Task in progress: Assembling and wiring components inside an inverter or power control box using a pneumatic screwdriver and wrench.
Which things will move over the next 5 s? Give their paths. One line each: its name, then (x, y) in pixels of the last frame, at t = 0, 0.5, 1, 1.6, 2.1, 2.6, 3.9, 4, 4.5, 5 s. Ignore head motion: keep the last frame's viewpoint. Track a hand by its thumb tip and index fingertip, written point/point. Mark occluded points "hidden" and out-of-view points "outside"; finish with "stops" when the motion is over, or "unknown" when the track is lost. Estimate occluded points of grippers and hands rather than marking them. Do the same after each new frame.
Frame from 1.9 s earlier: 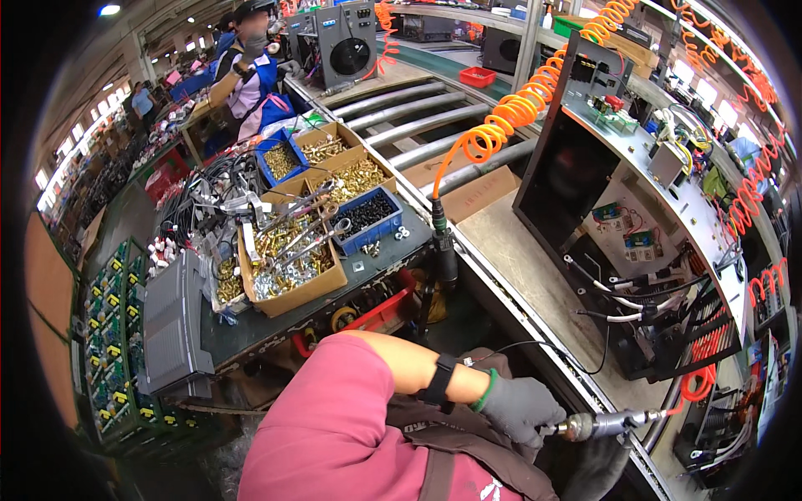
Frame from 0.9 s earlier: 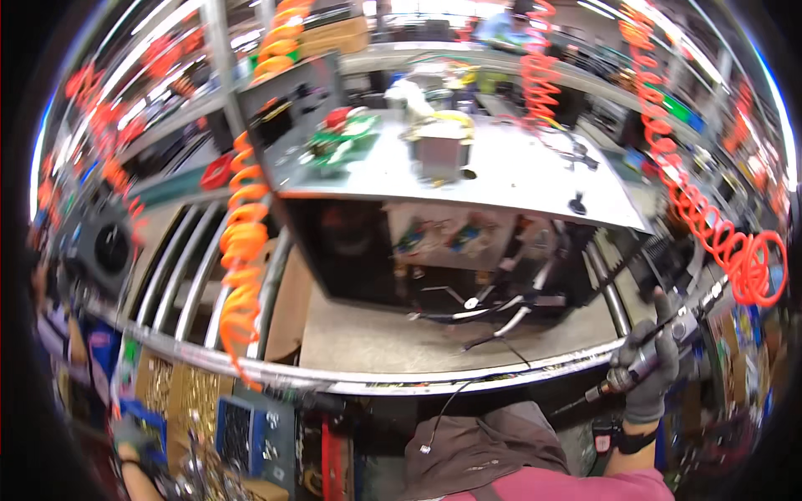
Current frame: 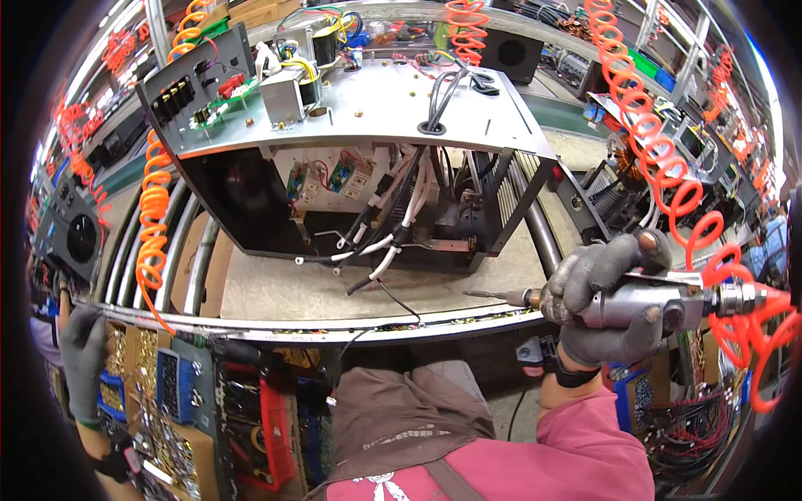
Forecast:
pneumatic screwdriver: (627, 304) (656, 338) (626, 318) (641, 325) (661, 344) (659, 340) (638, 367) (635, 367) (639, 379) (639, 374)
thick black cable with ring terminal: (441, 178) (441, 178) (441, 178) (441, 178) (418, 192) (423, 184) (415, 271) (414, 276) (379, 286) (378, 275)
small brass screw: hidden hidden hidden (501, 273) (541, 291) (536, 297) (503, 331) (501, 335) (512, 347) (519, 348)
left hand: (102, 326)/(103, 319) (488, 286)/(502, 290) (466, 289)/(478, 294) (461, 263)/(448, 258) (430, 207)/(429, 200) (443, 258)/(433, 233) (438, 385)/(447, 371) (437, 390)/(445, 378) (463, 370)/(469, 366) (479, 365)/(477, 357)
right hand: (661, 314)/(649, 214) (702, 357)/(702, 284) (681, 317)/(664, 256) (699, 336)/(692, 271) (708, 355)/(708, 299) (707, 345)/(698, 291) (689, 370)/(687, 312) (687, 373)/(685, 316) (689, 384)/(689, 330) (689, 373)/(686, 323)

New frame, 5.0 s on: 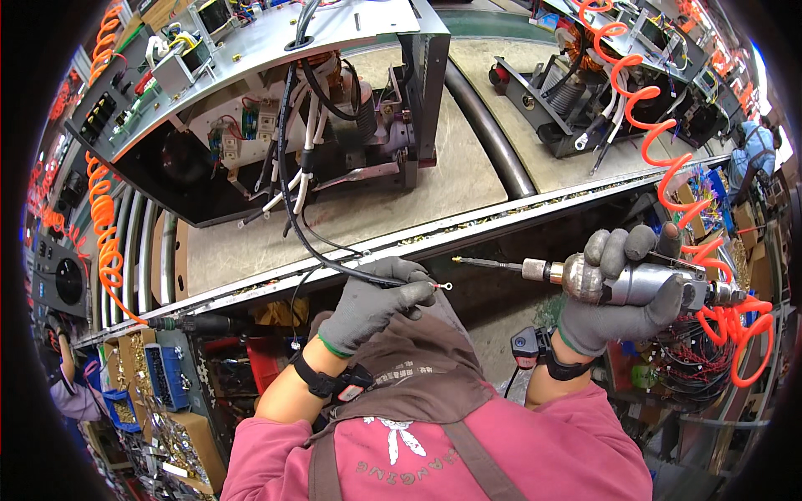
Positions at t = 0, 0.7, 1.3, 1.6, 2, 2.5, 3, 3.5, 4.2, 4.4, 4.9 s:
pneumatic screwdriver: (620, 283) (511, 176) (476, 172) (474, 169) (454, 174) (436, 181) (433, 188) (411, 182) (365, 190) (343, 190) (353, 193)
thick black cable with ring terminal: (288, 207) (252, 184) (236, 180) (236, 177) (244, 173) (264, 172) (276, 159) (269, 164) (282, 157) (305, 160) (306, 157)
small brass screw: (456, 259) (377, 181) (362, 177) (358, 176) (357, 174) hidden hidden hidden hidden hidden hidden
left hand: (425, 287)/(424, 278) (381, 198)/(380, 189) (360, 193)/(368, 197) (360, 193)/(378, 211) (368, 193)/(380, 215) (374, 186)/(371, 185) (367, 177)/(372, 162) (388, 171)/(395, 157) (394, 162)/(402, 158) (403, 174)/(408, 160) (404, 167)/(414, 162)
right hand: (687, 283)/(673, 214) (576, 180)/(566, 122) (529, 177)/(530, 122) (540, 174)/(534, 120) (500, 177)/(508, 131) (454, 185)/(474, 138) (437, 201)/(460, 140) (421, 199)/(447, 130) (388, 203)/(410, 147) (371, 197)/(390, 147) (374, 192)/(388, 160)

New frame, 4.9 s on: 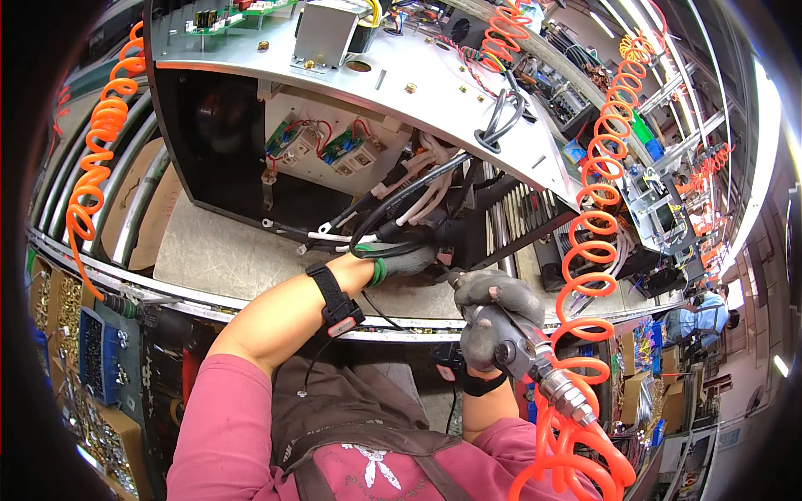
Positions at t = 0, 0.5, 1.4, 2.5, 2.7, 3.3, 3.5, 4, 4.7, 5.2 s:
pneumatic screwdriver: (501, 333) (492, 341) (495, 326) (478, 293) stops
open inverter chassis: (348, 119) (348, 119) (348, 119) (335, 131) (375, 119) (337, 124) stops
thick black cable with ring terminal: (373, 213) (369, 216) (484, 201) stops
left hand: (432, 253)/(437, 250) (430, 254)/(436, 252) (426, 245)/(425, 237) (175, 165)/(171, 148) (201, 193)/(184, 169) (68, 321)/(66, 309) (81, 326)/(76, 309) (80, 323)/(75, 318) (61, 375)/(62, 379) (70, 386)/(63, 382)
right hand: (481, 317)/(496, 292) (470, 328)/(493, 294) (484, 326)/(488, 312) (481, 241)/(519, 220) (510, 207)/(527, 190) (511, 212)/(526, 198) (535, 234)/(543, 216) (546, 245)/(552, 228) (367, 331)/(348, 312) (386, 366)/(379, 355)

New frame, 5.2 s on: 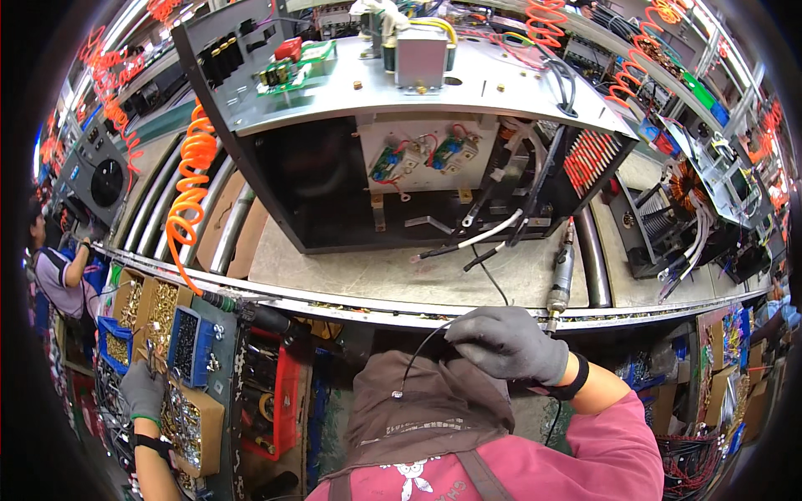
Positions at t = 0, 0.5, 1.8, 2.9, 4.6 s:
small steel wrench: (152, 354) hidden (425, 243) (422, 219) (422, 209)
thin black wire with white connector: (445, 326) (451, 321) (479, 293) stops
left hand: (153, 375)/(145, 371) (81, 346)/(73, 339) (406, 219)/(390, 218) (410, 200)/(389, 195) (409, 211)/(394, 216)
right hand: (463, 346)/(455, 334) (473, 328)/(464, 320) (428, 284)/(421, 278) (421, 258)/(407, 264) (428, 244)/(424, 255)

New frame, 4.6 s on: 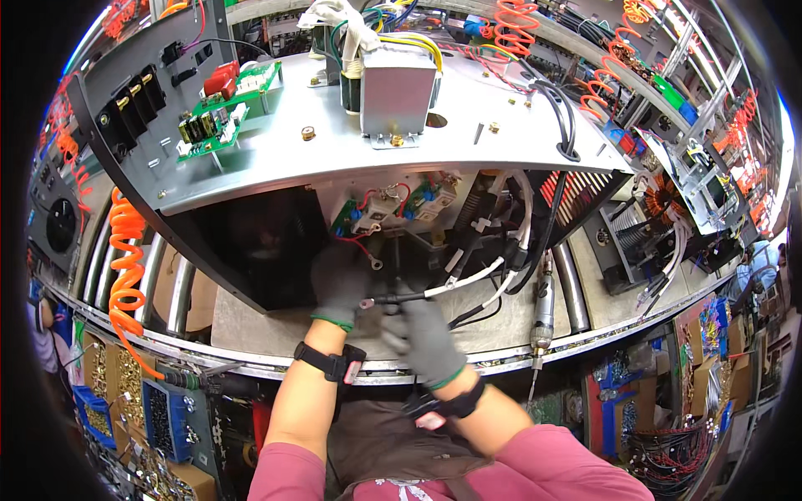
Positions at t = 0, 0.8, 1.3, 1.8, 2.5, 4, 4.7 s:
pneumatic screwdriver: (543, 317) (543, 317) (543, 317) (541, 315) (533, 366) (511, 368) (467, 355)
small steel wrench: (396, 263) (407, 259) (423, 303) (432, 332) hidden hidden hidden
left hand: (377, 249)/(359, 254) (375, 217)/(350, 223) (403, 283)/(420, 315) (441, 287)/(449, 287) (439, 285)/(449, 285) (434, 276)/(443, 286) (422, 272)/(406, 292)
right hand: (403, 295)/(400, 308) (408, 269)/(401, 279) (402, 265)/(396, 278) (541, 314)/(531, 295) (542, 378)/(537, 348) (501, 376)/(499, 362) (453, 357)/(453, 350)

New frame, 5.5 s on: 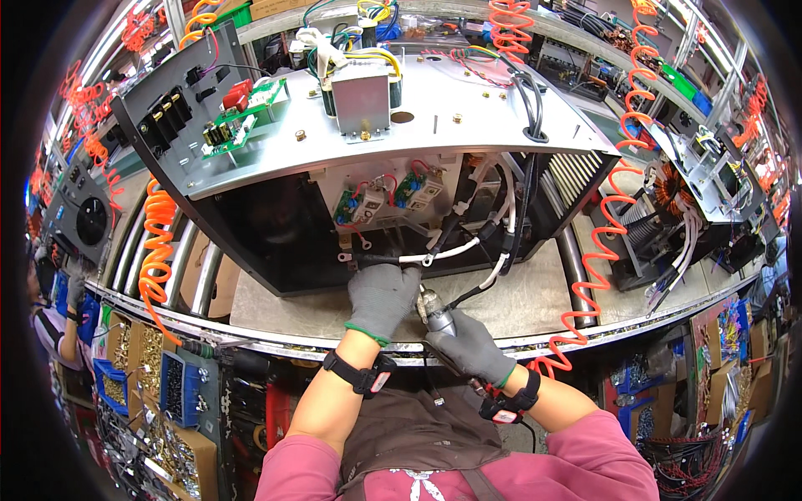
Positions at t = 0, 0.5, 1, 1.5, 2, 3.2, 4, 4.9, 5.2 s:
pneumatic screwdriver: (446, 334) (443, 331) (432, 340) (427, 351) (426, 357) (401, 364) (398, 362) (437, 379) (479, 408)
white cable with black sleeve and lug: (426, 258) (426, 258) (426, 258) (426, 258) (448, 285) (469, 281) (466, 277) (454, 281) (455, 275)
left hand: (406, 276)/(398, 282) (403, 275)/(395, 283) (393, 280)/(392, 279) (393, 277)/(390, 250) (419, 315)/(415, 280) (424, 320)/(419, 287) (425, 320)/(412, 285) (410, 345)/(390, 312) (427, 325)/(399, 314)
right hand: (429, 337)/(440, 330) (429, 335)/(432, 328) (435, 315)/(416, 332) (419, 317)/(399, 334) (418, 321)/(403, 340) (391, 330)/(378, 335) (386, 324)/(378, 324) (418, 377)/(418, 375) (463, 415)/(471, 396)

